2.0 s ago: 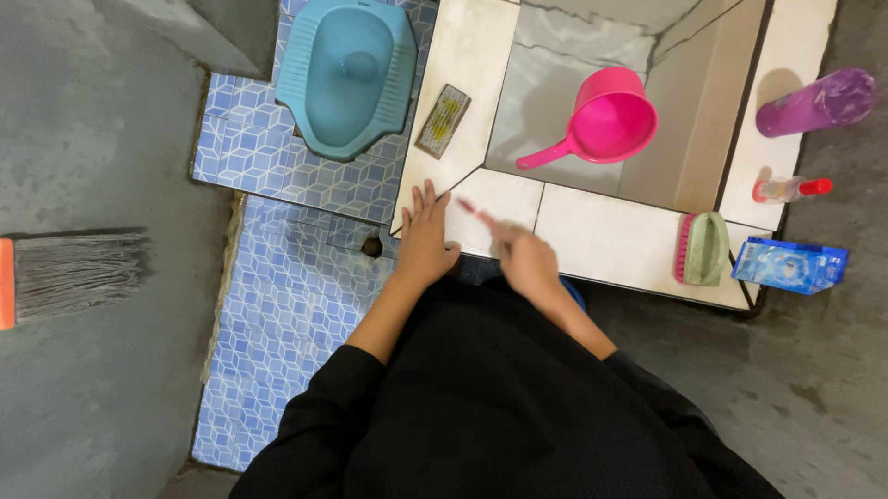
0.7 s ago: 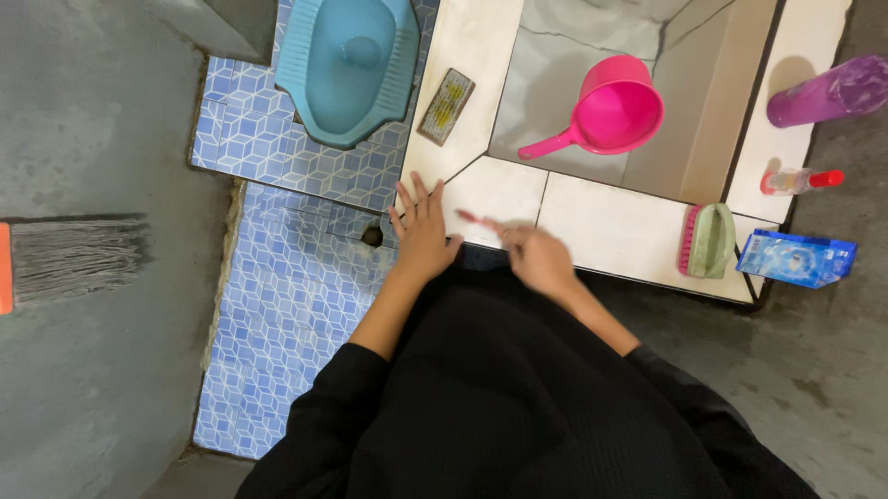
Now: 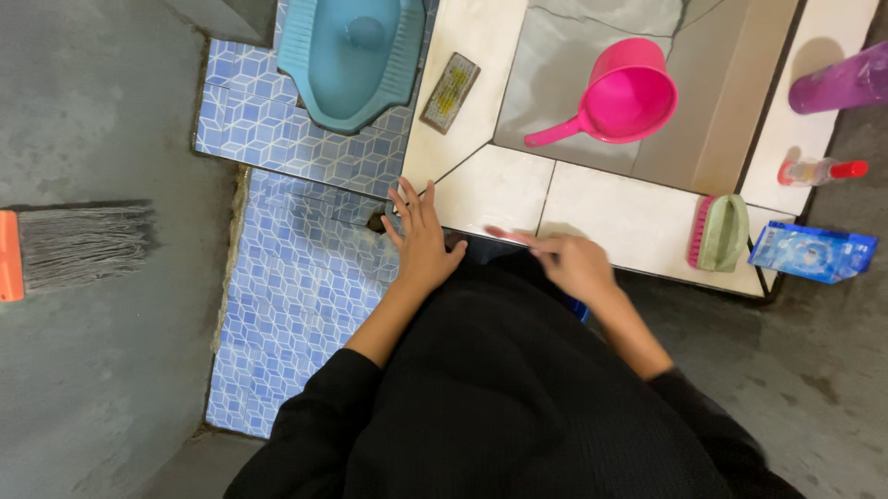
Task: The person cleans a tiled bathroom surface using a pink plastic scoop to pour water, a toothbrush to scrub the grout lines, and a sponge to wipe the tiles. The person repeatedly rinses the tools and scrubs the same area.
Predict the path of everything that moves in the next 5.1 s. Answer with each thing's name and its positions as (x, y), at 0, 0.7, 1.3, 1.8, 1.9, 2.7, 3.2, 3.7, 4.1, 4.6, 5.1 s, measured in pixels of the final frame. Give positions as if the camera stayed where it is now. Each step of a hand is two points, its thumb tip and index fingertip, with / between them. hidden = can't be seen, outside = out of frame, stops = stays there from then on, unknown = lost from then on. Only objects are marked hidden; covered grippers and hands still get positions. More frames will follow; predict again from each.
pink-red toothbrush: (522, 238) (533, 243) (504, 231) (528, 206) (552, 177) (513, 239) (530, 241) (550, 219) (569, 170) (573, 182) (566, 197)
left hand: (466, 246)/(426, 184) (476, 244)/(439, 176) (468, 243)/(433, 177) (471, 243)/(451, 183) (473, 243)/(457, 184) (478, 243)/(472, 185) (493, 237)/(495, 180) (502, 232)/(507, 179) (502, 233)/(508, 180) (505, 235)/(513, 178) (518, 243)/(526, 184)
right hand: (536, 249)/(524, 237) (531, 258)/(519, 243) (528, 234)/(522, 233) (539, 220)/(536, 216) (549, 216)/(548, 212) (514, 261)/(501, 240) (547, 264)/(543, 254) (561, 247)/(555, 244) (570, 208)/(569, 196) (570, 207)/(571, 192) (571, 218)/(568, 211)

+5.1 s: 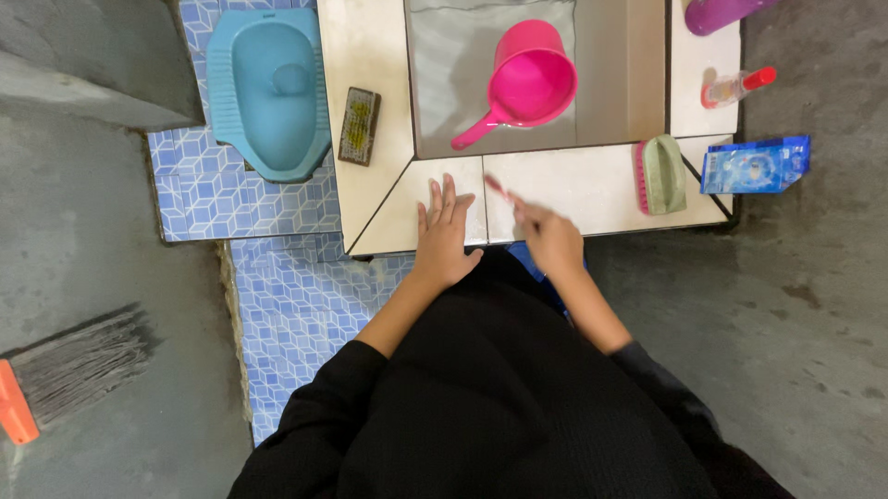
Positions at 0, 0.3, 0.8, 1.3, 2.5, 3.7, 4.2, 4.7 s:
pink-red toothbrush: (512, 200) (523, 218) (529, 215) (536, 172) (554, 199) (552, 253) (523, 215) (470, 152)
left hand: (479, 256)/(470, 200) (485, 254)/(472, 198) (494, 258)/(471, 204) (495, 263)/(473, 207) (497, 263)/(471, 204) (497, 254)/(472, 203) (512, 227)/(486, 198) (460, 116)/(470, 136)
right hand: (523, 219)/(519, 212) (534, 241)/(526, 233) (540, 247)/(534, 239) (538, 206)/(535, 204) (550, 231)/(547, 225) (557, 267)/(550, 251) (532, 236)/(526, 208) (483, 146)/(481, 148)

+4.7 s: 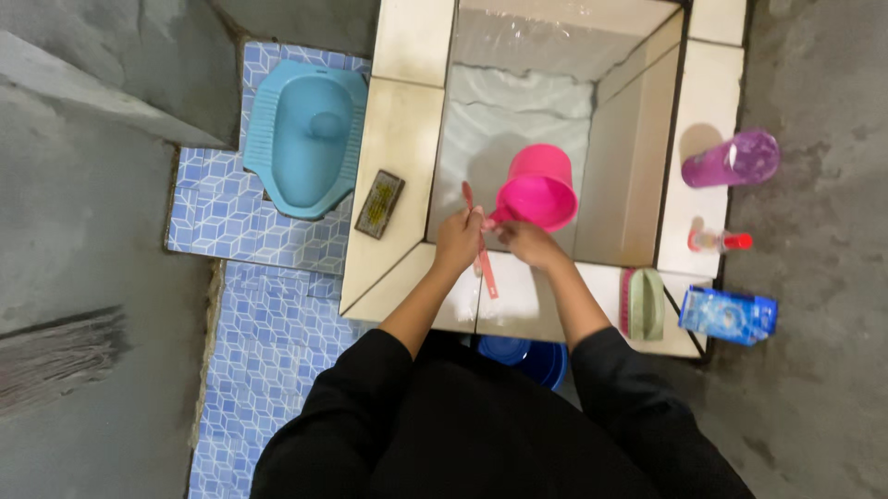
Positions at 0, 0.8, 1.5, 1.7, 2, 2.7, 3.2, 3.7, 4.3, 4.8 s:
pink-red toothbrush: (480, 241) (473, 224) (487, 272) (491, 322) (493, 352) (494, 365) (479, 363) (434, 352) (416, 337) (450, 319)
pink plastic water scoop: (537, 191) (522, 157) (561, 212) (578, 281) (582, 345) (556, 376) (524, 370) (450, 353) (429, 313) (493, 273)
left hand: (478, 209)/(484, 226) (475, 194)/(484, 202) (496, 242)/(491, 214) (500, 287)/(496, 261) (500, 297)/(501, 292) (505, 307)/(510, 292) (484, 298)/(495, 283) (426, 293)/(423, 273) (406, 274)/(408, 256) (443, 250)/(435, 236)
right hand: (494, 236)/(491, 235) (506, 202)/(513, 198) (566, 294)/(561, 275) (585, 371)/(574, 341) (580, 437)/(574, 402) (534, 464)/(543, 453) (510, 460)/(516, 434) (455, 443)/(461, 412) (442, 395)/(449, 371) (522, 371)/(509, 312)

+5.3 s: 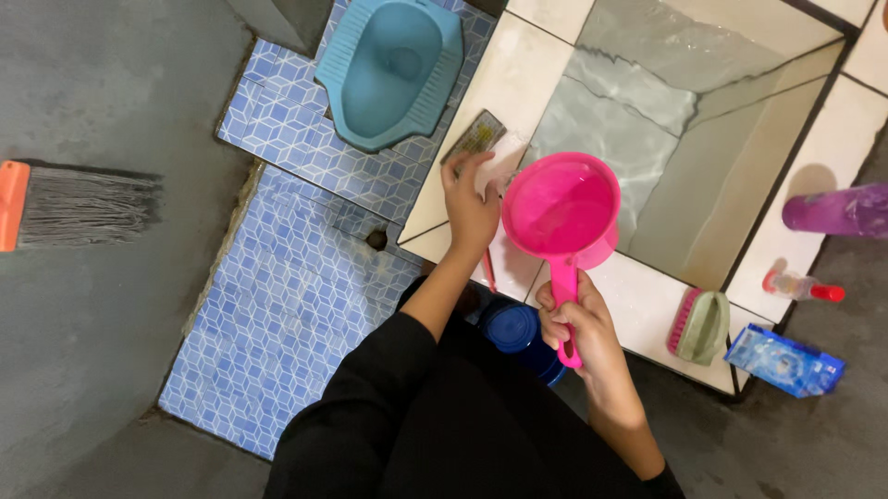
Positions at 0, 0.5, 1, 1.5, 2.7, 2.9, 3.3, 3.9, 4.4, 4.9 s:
pink-red toothbrush: (487, 258) (478, 229) (470, 202) (463, 176) (564, 50) (565, 41) (568, 31) (502, 112) (490, 155) (477, 203)
pink plastic water scoop: (562, 212) (549, 185) (562, 163) (586, 120) outside outside outside (642, 37) (631, 117) (628, 164)
rectangular brown brush with yellow markings: (475, 143) (467, 146) (470, 136) (507, 98) outside outside outside (533, 22) (499, 114) (501, 102)
left hand: (491, 190)/(490, 157) (467, 166)/(461, 106) (478, 156)/(454, 122) (526, 95)/(496, 86) outside outside outside (551, 12)/(526, 19) (515, 131)/(477, 89) (521, 136)/(493, 86)
right hand: (557, 314)/(554, 281) (520, 264)/(523, 226) (522, 226)/(531, 196) (538, 168)/(551, 153) outside outside outside (564, 77)/(586, 70) (561, 169)/(611, 149) (489, 193)/(502, 162)

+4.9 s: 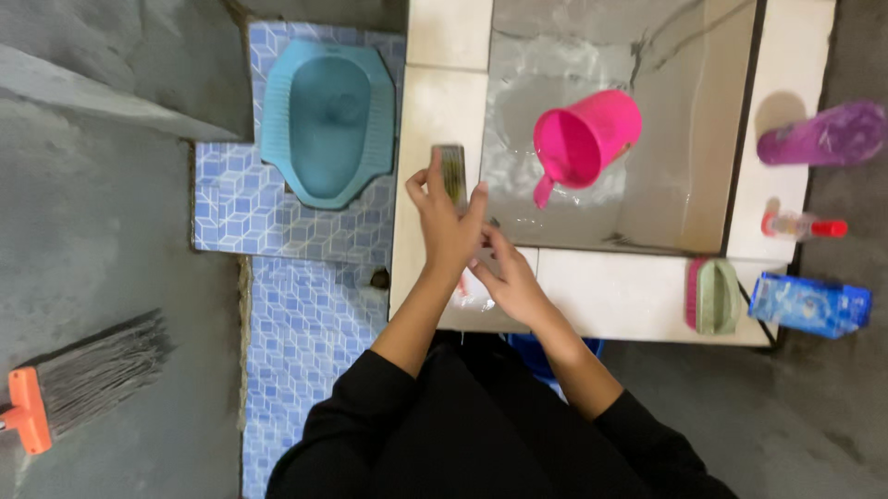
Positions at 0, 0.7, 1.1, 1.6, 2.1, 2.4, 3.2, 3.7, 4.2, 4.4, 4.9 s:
pink-red toothbrush: (465, 274) (591, 284) (626, 273) (613, 270) (567, 300) (636, 314) (631, 327) (746, 292) (602, 280) (588, 299) (632, 293)
green scrub brush with pink bristles: (712, 297) (712, 297) (712, 297) (712, 297) (712, 297) (712, 297) (712, 297) (713, 262) (594, 260) (525, 268) (535, 269)
left hand: (481, 195)/(435, 157) (525, 296)/(528, 265) (543, 285)/(547, 257) (545, 283)/(551, 256) (547, 284)/(553, 256) (548, 278)/(549, 254) (577, 289)/(594, 260) (686, 273)/(692, 254) (594, 277)/(588, 263) (524, 273)/(521, 267) (603, 305)/(622, 291)
right hand: (472, 261)/(473, 226) (582, 311)/(577, 274) (606, 309)/(607, 271) (616, 316)/(619, 270) (596, 333)/(596, 293) (623, 338)/(637, 304) (629, 354)/(642, 320) (710, 308)/(736, 290) (600, 314)/(604, 289) (597, 324)/(601, 290) (624, 326)/(627, 289)

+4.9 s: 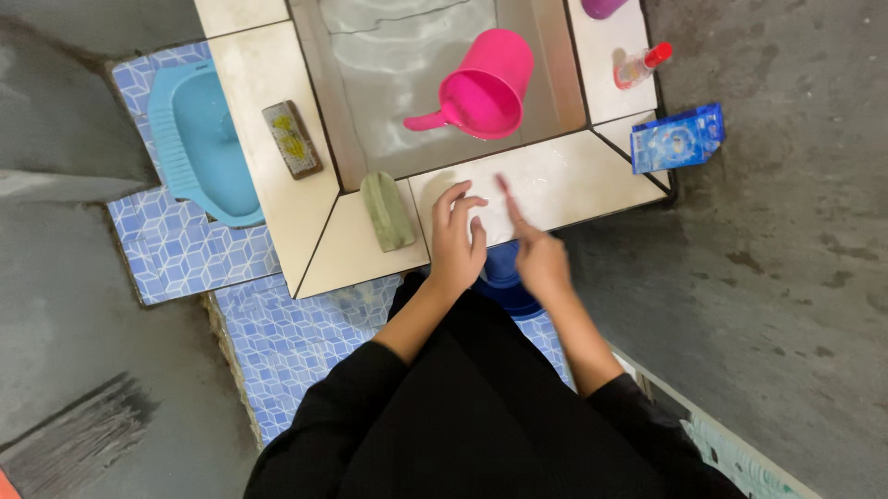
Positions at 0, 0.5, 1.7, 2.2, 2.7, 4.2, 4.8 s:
pink-red toothbrush: (512, 207) (596, 161) (574, 161) (547, 177) (546, 181) (511, 204) (537, 185)
left hand: (473, 222)/(480, 202) (458, 196)/(470, 171) (461, 194)/(471, 170) (464, 194)/(478, 174) stops
right hand: (518, 241)/(505, 204) (577, 197)/(582, 154) (555, 194)/(552, 187) (552, 200)/(552, 163) (548, 202)/(545, 162) (527, 229)/(519, 194) (539, 218)/(533, 185)

